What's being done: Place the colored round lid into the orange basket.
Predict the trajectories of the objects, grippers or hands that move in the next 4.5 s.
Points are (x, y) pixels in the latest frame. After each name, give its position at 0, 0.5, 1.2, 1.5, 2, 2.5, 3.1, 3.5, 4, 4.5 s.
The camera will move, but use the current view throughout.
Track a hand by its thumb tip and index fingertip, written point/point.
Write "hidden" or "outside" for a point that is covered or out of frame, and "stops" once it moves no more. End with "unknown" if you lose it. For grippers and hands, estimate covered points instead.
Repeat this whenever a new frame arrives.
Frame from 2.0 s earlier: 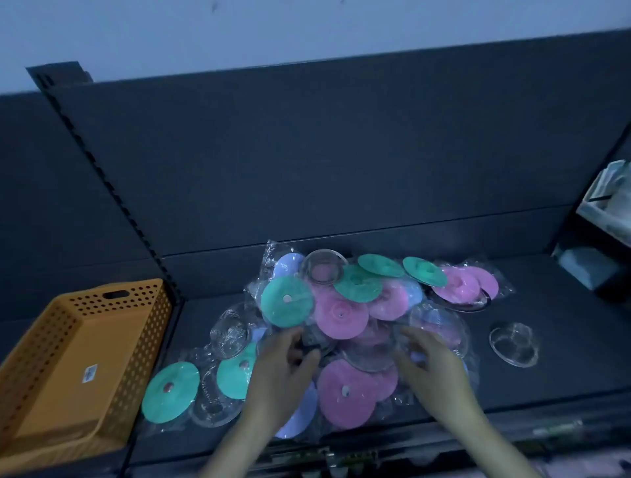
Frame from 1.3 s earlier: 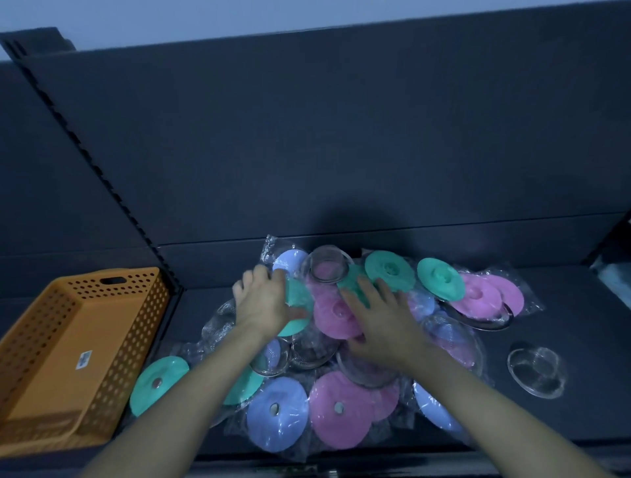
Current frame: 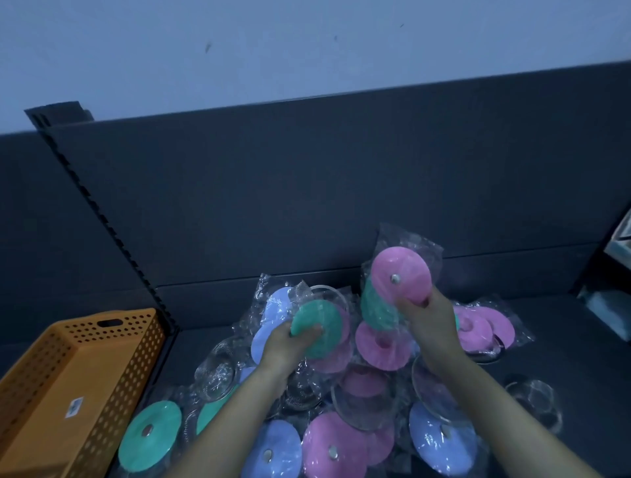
bunch of wrapped green and pink lids: (318, 327) (324, 328) (242, 315) (205, 310) (78, 324) (67, 367) (58, 375) stops
bunch of wrapped pink and green lids: (396, 283) (398, 288) (357, 267) (310, 273) (172, 282) (108, 306) (78, 310) (32, 341) (86, 378) (90, 379)
left hand: (320, 328)/(317, 330) (327, 326)/(317, 329) (238, 310)/(219, 309) (202, 306)/(180, 306) (69, 321)/(45, 319) (54, 357)/(41, 355) (19, 387)/(13, 356) (18, 396)/(13, 367) (21, 402)/(28, 378) (66, 390)/(69, 362)
right hand: (394, 291)/(399, 290) (396, 301)/(402, 295) (354, 280)/(362, 272) (313, 290)/(318, 278) (183, 297)/(190, 282) (127, 318)/(130, 308) (100, 324)/(102, 305) (70, 345)/(59, 325) (115, 381)/(116, 389) (160, 362)/(150, 352)

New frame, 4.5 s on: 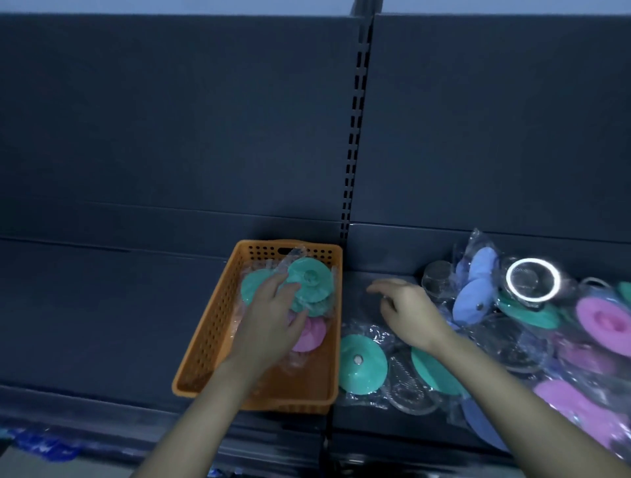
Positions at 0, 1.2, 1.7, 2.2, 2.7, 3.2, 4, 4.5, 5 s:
wrapped green round lid: (361, 364) (375, 359) (372, 346) (397, 304) (388, 283) (387, 277) (380, 257) (285, 252) (257, 293)
wrapped green round lid: (437, 370) (451, 331) (470, 315) (450, 310) (404, 315) (401, 310) (402, 292) (313, 289) (245, 355)
pair of wrapped blue lids: (477, 287) (477, 287) (477, 287) (477, 287) (477, 287) (475, 289) (472, 245) (384, 245) (331, 261)
left hand: (303, 308)/(297, 281) (377, 346)/(362, 322) (397, 354)/(359, 316) (396, 294)/(392, 296) (402, 298)/(387, 287) (400, 293)/(387, 282) (394, 275)/(385, 266) (291, 266)/(276, 253) (247, 329)/(243, 302)
right hand: (389, 299)/(368, 288) (487, 345)/(467, 331) (504, 333)/(481, 311) (483, 327)/(463, 297) (460, 331)/(442, 286) (480, 290)/(454, 257) (494, 230)/(513, 239) (413, 236)/(411, 235) (359, 249)/(354, 250)

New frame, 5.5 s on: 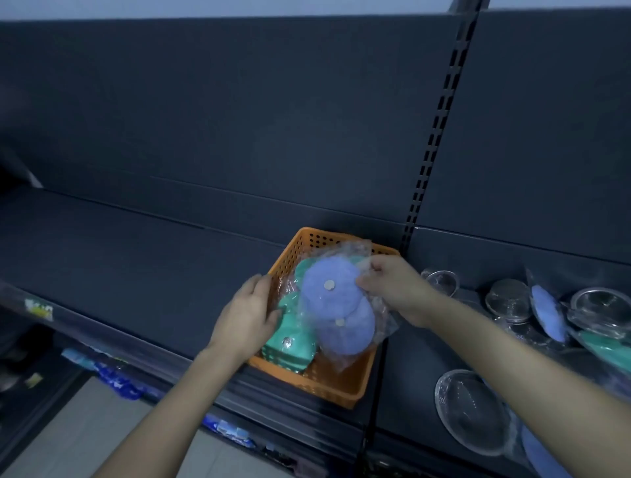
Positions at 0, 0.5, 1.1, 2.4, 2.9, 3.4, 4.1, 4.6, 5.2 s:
pair of wrapped blue lids: (337, 304) (327, 342) stops
pair of wrapped blue lids: (542, 455) (542, 455) (542, 455) (527, 427) (498, 372) (486, 349) (468, 294) (423, 269) (472, 270)
wrapped pink round lid: outside outside outside outside outside outside (526, 329) (475, 293) (533, 302)
wrapped blue and pink lids: (547, 312) (547, 312) (547, 312) (547, 312) (547, 312) (547, 312) (547, 312) (545, 311) (612, 328)
left hand: (278, 310)/(269, 278) (277, 317)/(262, 283) (372, 331)/(376, 307) (561, 457)/(545, 393) (521, 381)/(489, 354) (507, 348)/(490, 334) (506, 305)/(488, 289) (454, 282)/(441, 273) (509, 287)/(490, 268)
right hand: (358, 282)/(364, 283) (350, 305)/(342, 311) (441, 325)/(442, 321) outside/(615, 410) outside outside (539, 320)/(544, 320) (541, 335)/(550, 325) outside

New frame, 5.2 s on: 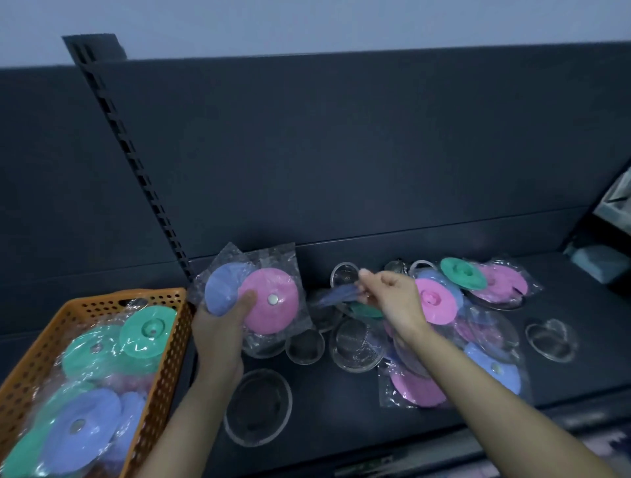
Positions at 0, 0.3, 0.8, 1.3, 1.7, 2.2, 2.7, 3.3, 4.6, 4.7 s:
orange plastic basket: (91, 389) (91, 389) (91, 389) (91, 389) (91, 389) (91, 389) (91, 389) (81, 406) (221, 376) (229, 374)
pair of wrapped blue lids: (230, 288) (267, 282) (289, 289) (289, 297) (278, 302) (181, 298) (52, 332) (65, 378) (193, 365) (193, 365)
wrapped pink round lid: (269, 301) (304, 298) (325, 306) (328, 314) (319, 316) (216, 321) (80, 360) (69, 411) (217, 387) (217, 387)
wrapped blue and pink lids: (340, 294) (412, 283) (426, 294) (414, 281) (389, 268) (294, 268) (172, 291) (135, 357) (257, 336) (257, 336)
left hand: (253, 294)/(237, 283) (290, 289)/(276, 281) (314, 297)/(301, 289) (316, 306)/(309, 297) (308, 311)/(294, 301) (194, 313)/(169, 302) (41, 346)/(21, 339) (38, 390)/(21, 360) (187, 378)/(177, 351) (196, 376)/(185, 351)
right hand: (359, 271)/(356, 291) (418, 293)/(433, 264) (424, 306)/(446, 297) (417, 301)/(426, 282) (398, 291)/(396, 279) (301, 296)/(294, 287) (176, 317)/(175, 319) (142, 364)/(149, 331) (270, 342)/(268, 310) (277, 341)/(275, 310)

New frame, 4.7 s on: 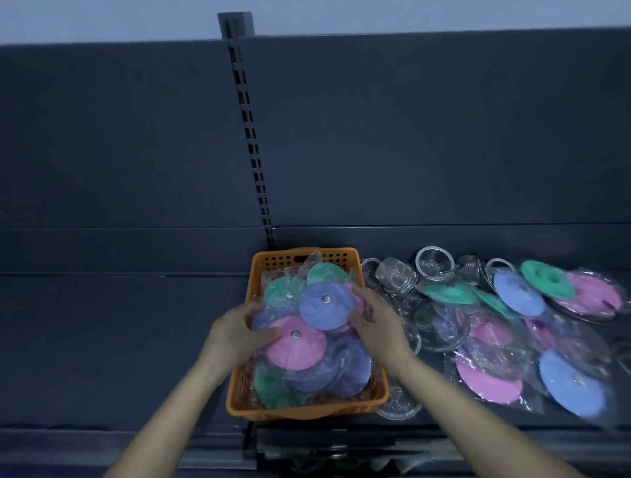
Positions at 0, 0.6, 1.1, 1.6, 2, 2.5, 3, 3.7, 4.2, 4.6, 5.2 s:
orange plastic basket: (307, 333) (323, 328) stops
wrapped green round lid: (450, 293) (450, 293) (450, 293) (466, 294) (471, 284) (464, 273) (470, 265) (435, 251) (333, 241) (294, 273) (289, 284)
wrapped green and blue lids: (517, 294) (517, 294) (517, 294) (517, 294) (513, 292) (498, 284) (503, 281) (451, 252) (386, 254) (342, 250) (331, 284)
left hand: (280, 329)/(268, 306) (347, 322)/(324, 293) (450, 336)/(442, 304) (455, 307)/(458, 294) (464, 258)/(451, 259) (449, 246)/(445, 255) (449, 242)/(447, 252) (428, 242)/(435, 245) (311, 237)/(321, 228) (278, 275)/(267, 263) (284, 290)/(276, 277)
right hand: (352, 311)/(350, 283) (389, 328)/(382, 300) (500, 362)/(497, 319) (494, 352)/(504, 310) (516, 312)/(525, 294) (494, 311)/(499, 277) (535, 271)/(521, 271) (483, 242)/(478, 242) (410, 241)/(406, 241) (360, 241)/(349, 230) (321, 324)/(323, 278)

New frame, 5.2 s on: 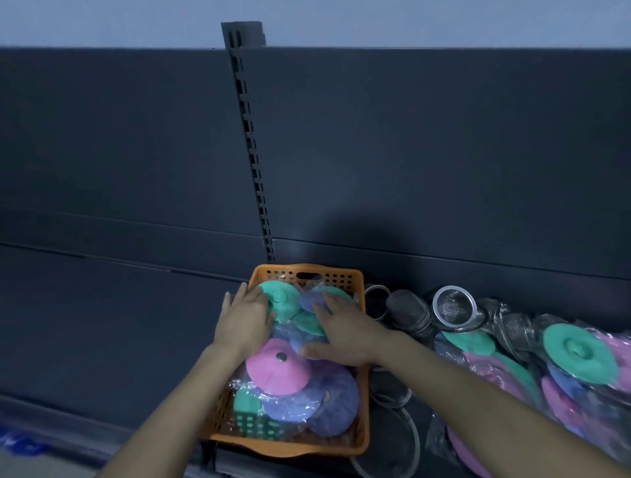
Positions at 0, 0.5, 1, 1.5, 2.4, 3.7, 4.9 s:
round metal mesh strainer: hidden hidden (501, 407) (510, 390) outside outside outside
wrapped green round lid: (580, 353) (580, 353) (580, 353) (580, 353) (590, 358) (566, 342) (572, 381)
pair of wrapped pink lids: (619, 360) (619, 360) (619, 360) (619, 360) (619, 360) outside outside
left hand: (271, 306)/(267, 290) (379, 324)/(389, 318) (506, 434)/(508, 371) (511, 386)/(501, 348) (593, 372)/(587, 327) (572, 345)/(554, 322) (594, 386)/(542, 357)
right hand: (298, 350)/(313, 299) (441, 347)/(440, 338) (521, 441)/(518, 395) (520, 407)/(520, 359) outside outside outside

